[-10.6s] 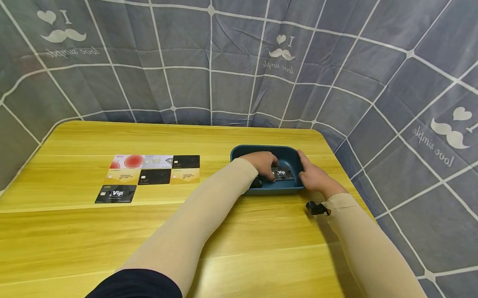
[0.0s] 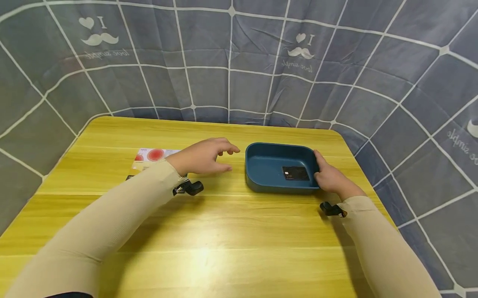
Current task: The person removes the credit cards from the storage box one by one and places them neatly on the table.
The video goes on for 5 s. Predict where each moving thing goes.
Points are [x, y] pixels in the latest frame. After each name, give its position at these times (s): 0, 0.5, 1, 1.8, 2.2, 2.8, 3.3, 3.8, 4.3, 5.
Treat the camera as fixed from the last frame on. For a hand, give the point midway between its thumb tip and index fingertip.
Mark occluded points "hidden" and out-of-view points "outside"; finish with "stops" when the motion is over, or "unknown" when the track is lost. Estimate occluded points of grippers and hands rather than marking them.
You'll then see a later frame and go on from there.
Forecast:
left hand: [233, 160] [266, 151] [290, 149] [295, 150] [297, 152] [297, 157] [296, 163] [295, 169] [290, 174] [289, 175]

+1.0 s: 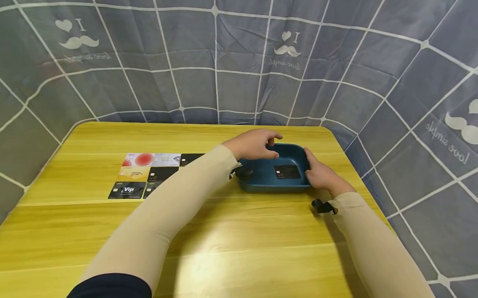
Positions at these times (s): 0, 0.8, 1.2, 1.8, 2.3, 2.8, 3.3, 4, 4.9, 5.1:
left hand: [279, 148] [284, 149] [286, 151] [287, 155] [286, 162] [285, 167] [281, 173] stops

